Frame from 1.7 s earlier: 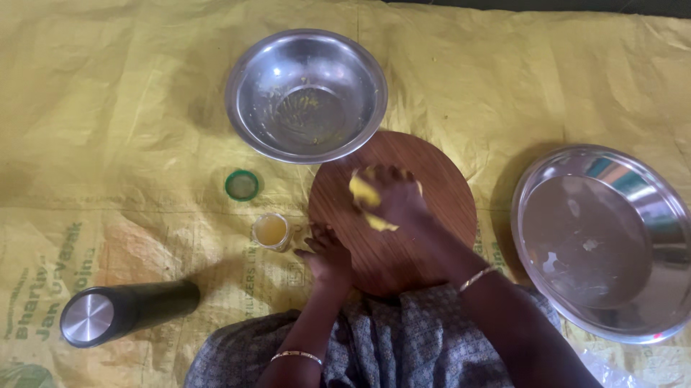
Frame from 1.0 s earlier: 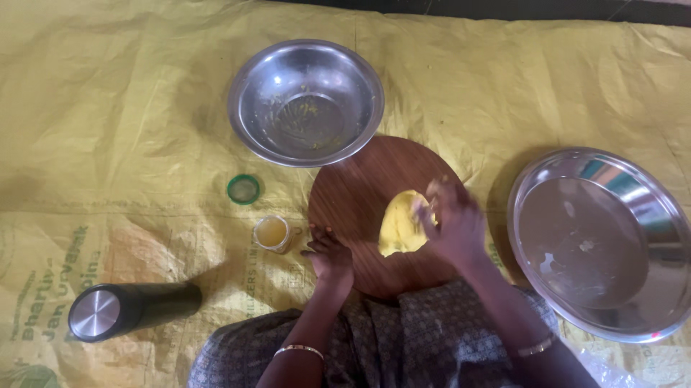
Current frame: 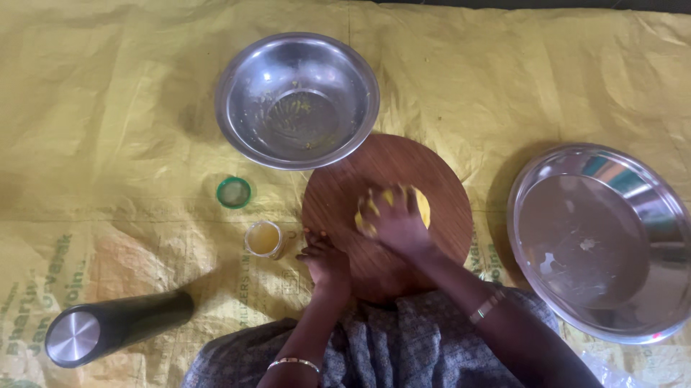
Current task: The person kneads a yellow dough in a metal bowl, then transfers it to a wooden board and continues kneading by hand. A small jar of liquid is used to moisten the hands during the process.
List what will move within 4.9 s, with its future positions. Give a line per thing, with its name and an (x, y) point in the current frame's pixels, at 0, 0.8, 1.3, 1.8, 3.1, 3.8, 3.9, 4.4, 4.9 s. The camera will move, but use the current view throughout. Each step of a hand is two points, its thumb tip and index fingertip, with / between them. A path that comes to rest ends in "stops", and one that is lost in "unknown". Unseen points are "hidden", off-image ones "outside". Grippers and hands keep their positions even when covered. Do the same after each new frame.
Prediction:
yellow dough: (393, 211) (372, 256) (373, 228) (374, 231) (374, 231) (374, 231) (374, 231) (368, 229) (373, 234)
left hand: (331, 253)/(318, 231) (329, 254)/(316, 227) (330, 252)/(317, 231) (330, 251)/(318, 230) (387, 308)/(373, 295) (415, 314)/(410, 305) (415, 325)/(410, 317) (414, 310)/(409, 302) (336, 271)/(330, 271)
right hand: (360, 224)/(363, 196) (380, 241)/(390, 208) (353, 209)/(360, 192) (367, 168)/(357, 160) (577, 284)/(554, 272) (450, 249)/(434, 244) (437, 239)/(423, 232) (351, 234)/(354, 210) (347, 214)/(356, 185)

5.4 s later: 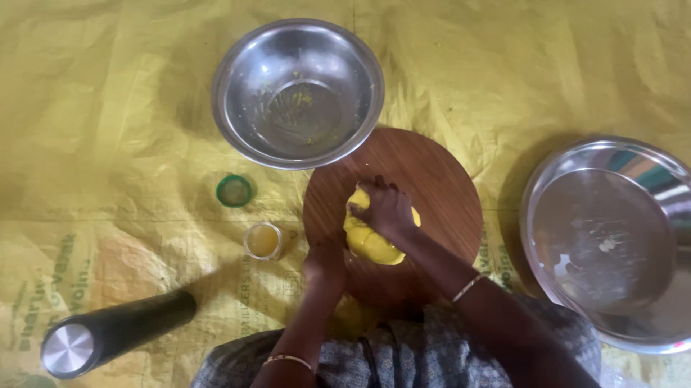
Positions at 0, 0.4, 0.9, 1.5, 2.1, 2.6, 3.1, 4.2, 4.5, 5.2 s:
yellow dough: (378, 228) (381, 228) (379, 211) (384, 231) (378, 198) (399, 227) (392, 224) (389, 208) (392, 216) (387, 184)
right hand: (352, 212)/(361, 186) (355, 213)/(364, 180) (353, 186)/(366, 167) (343, 257)/(366, 214) (363, 184)/(374, 155) (420, 251)/(421, 231) (381, 184)/(391, 169) (369, 180)/(384, 148) (368, 239)/(392, 191) (371, 192)/(377, 158)

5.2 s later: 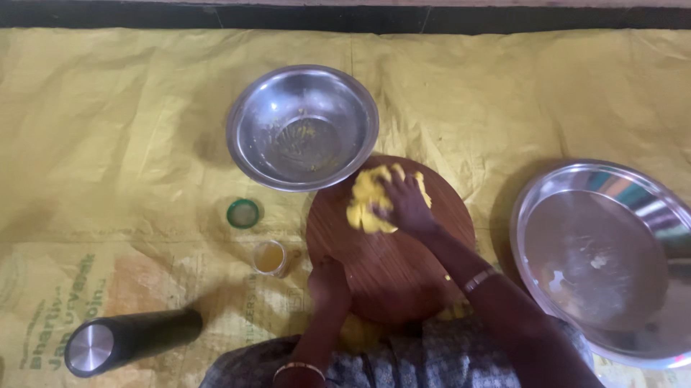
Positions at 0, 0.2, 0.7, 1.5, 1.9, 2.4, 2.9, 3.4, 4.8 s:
yellow dough: (384, 198) (390, 223) (411, 241) (398, 240) (394, 224) (396, 232) (394, 206) (390, 235) (402, 249)
left hand: (333, 273)/(327, 263) (333, 267)/(329, 261) (333, 267)/(330, 266) (337, 276)/(330, 264) (340, 280)/(326, 259) (334, 266)/(330, 264) (334, 264)/(329, 265) (334, 259)/(331, 259) (416, 275)/(372, 240)
right hand: (369, 205)/(374, 174) (401, 267)/(391, 239) (398, 222)/(410, 193) (381, 240)/(391, 203) (381, 207)/(379, 181) (374, 248)/(389, 205) (365, 190)/(383, 166) (407, 270)/(393, 243) (377, 228)/(383, 203)

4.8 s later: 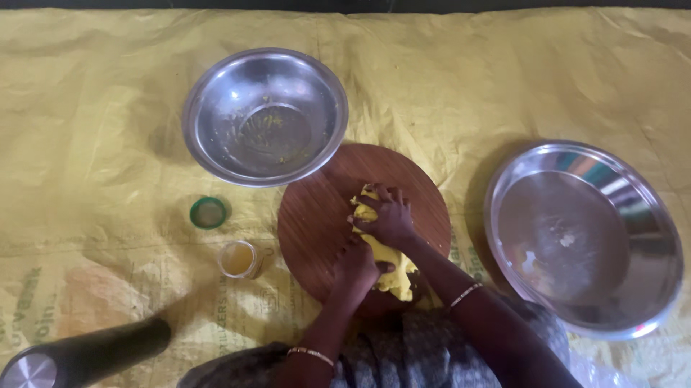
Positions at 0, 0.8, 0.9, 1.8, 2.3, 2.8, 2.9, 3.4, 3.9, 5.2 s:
yellow dough: (381, 244) (381, 239) (378, 236) (377, 217) (377, 237) (375, 185) (373, 196) (374, 233) (380, 241) (371, 226)
left hand: (396, 269)/(351, 236) (389, 257)/(347, 227) (391, 256)/(366, 229) (335, 251)/(318, 231) (328, 247)/(324, 234) (330, 252)/(322, 236) (329, 247)/(325, 232) (356, 234)/(330, 213) (383, 256)/(344, 222) (330, 230)/(302, 221)
right hand: (354, 223)/(360, 198) (362, 232)/(374, 199) (358, 214)/(367, 185) (337, 200)/(351, 168) (350, 276)/(356, 219) (342, 177)/(357, 143) (349, 185)/(364, 152) (426, 275)/(408, 261) (359, 236)/(347, 206) (343, 219)/(344, 173)

